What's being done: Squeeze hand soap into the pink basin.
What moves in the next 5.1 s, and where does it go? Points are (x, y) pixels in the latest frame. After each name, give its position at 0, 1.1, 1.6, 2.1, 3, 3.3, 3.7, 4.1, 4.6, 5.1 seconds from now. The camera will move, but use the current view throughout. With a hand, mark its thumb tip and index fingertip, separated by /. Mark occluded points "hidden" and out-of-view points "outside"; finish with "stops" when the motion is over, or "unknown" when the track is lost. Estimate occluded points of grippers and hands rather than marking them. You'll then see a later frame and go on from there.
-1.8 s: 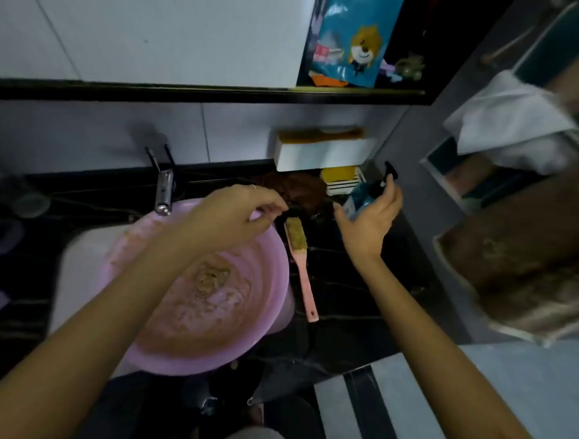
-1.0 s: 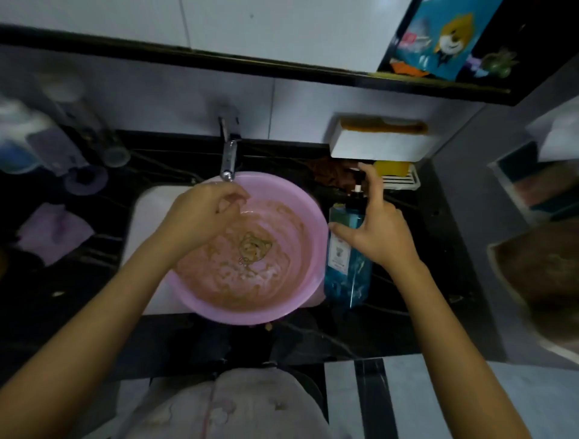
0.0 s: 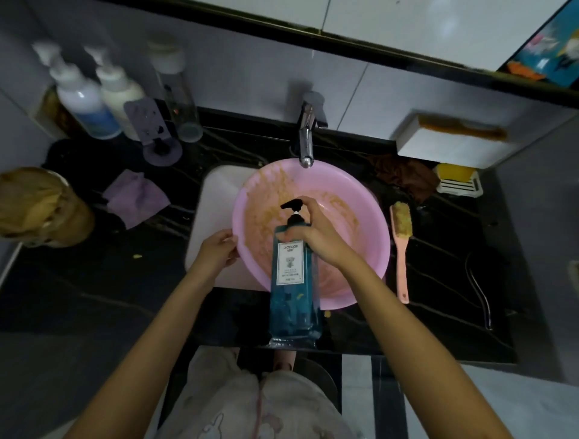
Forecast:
pink plastic basin: (311, 234) (306, 230) (307, 232) (308, 233) (300, 182) (298, 183) (298, 184) (297, 196) (330, 216) (334, 232)
blue soap pump bottle: (295, 281) (398, 345) (404, 317) (403, 332) (389, 265) (353, 260) (387, 286) (466, 250) (479, 244) (484, 240)
left hand: (234, 237)/(242, 232) (252, 247)/(251, 226) (248, 273)/(240, 221) (294, 293)/(303, 287) (226, 175)/(239, 177) (230, 186)/(239, 180) (219, 192)/(230, 186) (231, 197)/(239, 192) (287, 225)/(298, 223) (314, 251)/(323, 253)
right hand: (281, 235)/(285, 206) (362, 306)/(363, 276) (383, 285)/(398, 233) (401, 298)/(448, 250) (396, 221)/(444, 166) (351, 219)/(376, 163) (376, 249)/(410, 200) (478, 223)/(573, 177) (481, 235)/(565, 219) (451, 250)/(420, 242)

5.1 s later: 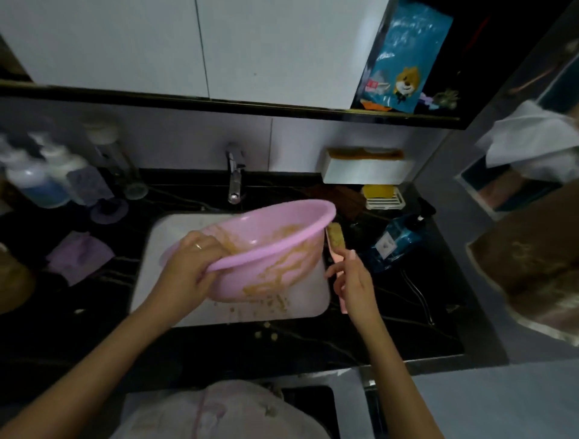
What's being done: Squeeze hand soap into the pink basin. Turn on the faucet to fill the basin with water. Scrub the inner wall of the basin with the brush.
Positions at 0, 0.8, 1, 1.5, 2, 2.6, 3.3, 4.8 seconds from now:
pink plastic basin: (255, 252) (229, 265) (227, 264) (227, 263) (223, 261) (223, 258) (221, 259) (219, 254)
pink scrub brush: (338, 255) (338, 255) (338, 255) (338, 255) (336, 253) (334, 251) (280, 259) (221, 264)
left hand: (223, 265)/(232, 266) (225, 332)/(205, 268) (172, 292)/(139, 268) (163, 292)/(153, 267) (170, 278)/(159, 255) (168, 282)/(156, 256) (174, 276)/(160, 260) (174, 275)/(153, 259)
right hand: (346, 247)/(330, 248) (294, 277)/(297, 277) (287, 225)/(301, 209) (233, 153)/(232, 146) (232, 154)/(234, 149) (332, 273)/(347, 256) (282, 266)/(287, 249) (220, 271)/(220, 251)

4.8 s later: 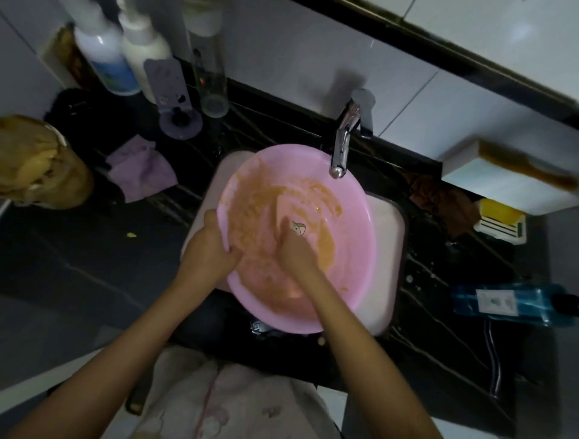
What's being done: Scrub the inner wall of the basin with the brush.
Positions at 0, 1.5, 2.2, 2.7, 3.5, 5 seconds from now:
pink scrub brush: (288, 237) (355, 238) (357, 311) (309, 317) (357, 318) (334, 295)
left hand: (242, 246)/(221, 212) (231, 243)/(217, 216) (230, 245)/(215, 216) (234, 245)/(218, 218) (227, 247)/(210, 220) (226, 249)/(209, 221)
right hand: (284, 245)/(289, 218) (358, 245)/(346, 224) (348, 304)/(343, 302) (301, 308)/(295, 307) (360, 317)/(350, 306) (326, 285)/(340, 302)

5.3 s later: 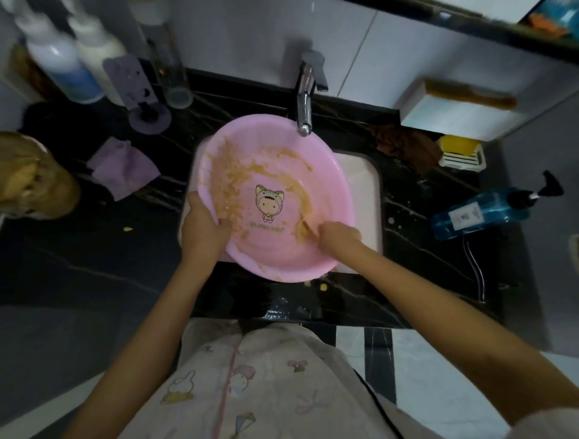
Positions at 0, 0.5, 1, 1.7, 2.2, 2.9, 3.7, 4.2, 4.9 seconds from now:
pink plastic basin: (276, 198) (274, 199) (275, 201) (283, 204) (288, 205) stops
pink scrub brush: (314, 232) (280, 216) (266, 201) (294, 220) (314, 221) (335, 178) (337, 174) (318, 247) (343, 189)
left hand: (222, 218)/(202, 196) (224, 221)/(199, 198) (222, 223)/(199, 197) (230, 222)/(207, 206) (234, 223)/(213, 208) (233, 212)/(208, 183) (233, 214)/(211, 188) (232, 217)/(211, 195) (235, 218)/(213, 196)
right hand: (324, 237)/(325, 238) (275, 216)/(275, 192) (269, 209)/(262, 183) (289, 218)/(290, 197) (308, 217)/(308, 203) (332, 181)/(330, 174) (329, 172)/(325, 166) (332, 252)/(313, 246) (335, 191)/(330, 184)

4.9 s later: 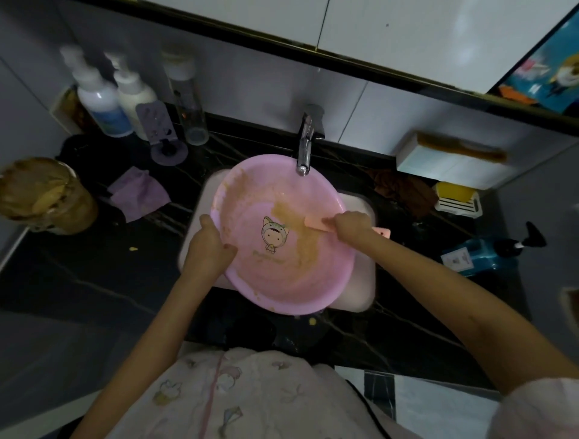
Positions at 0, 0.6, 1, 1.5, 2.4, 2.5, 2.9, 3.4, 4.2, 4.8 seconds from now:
pink scrub brush: (338, 226) (307, 295) (267, 283) (306, 264) (273, 308) (310, 324) (285, 316) (311, 316) (342, 241) (328, 271)
right hand: (331, 227)/(327, 220) (295, 289)/(293, 292) (261, 274)/(249, 263) (302, 260)/(301, 267) (263, 291)/(253, 282) (296, 305)/(289, 310) (276, 302)/(272, 299) (297, 308)/(298, 306) (345, 246)/(339, 227) (322, 266)/(328, 271)

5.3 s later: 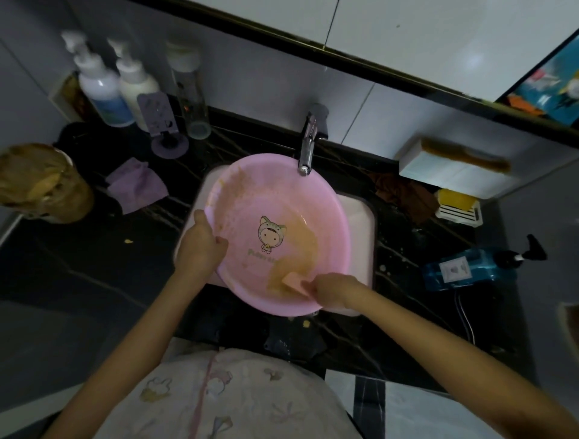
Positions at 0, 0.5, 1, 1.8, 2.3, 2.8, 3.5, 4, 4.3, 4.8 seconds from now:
pink scrub brush: (309, 289) (317, 247) (308, 191) (328, 189) (349, 224) (344, 203) (342, 208) (254, 279) (297, 267) (289, 282)
right hand: (313, 287)/(317, 291) (327, 254)/(324, 238) (321, 195)/(300, 180) (336, 192)/(318, 185) (342, 223)/(347, 216) (350, 206)/(332, 194) (347, 215)/(324, 198) (256, 273)/(250, 257) (299, 272)/(297, 256) (282, 279)/(287, 279)

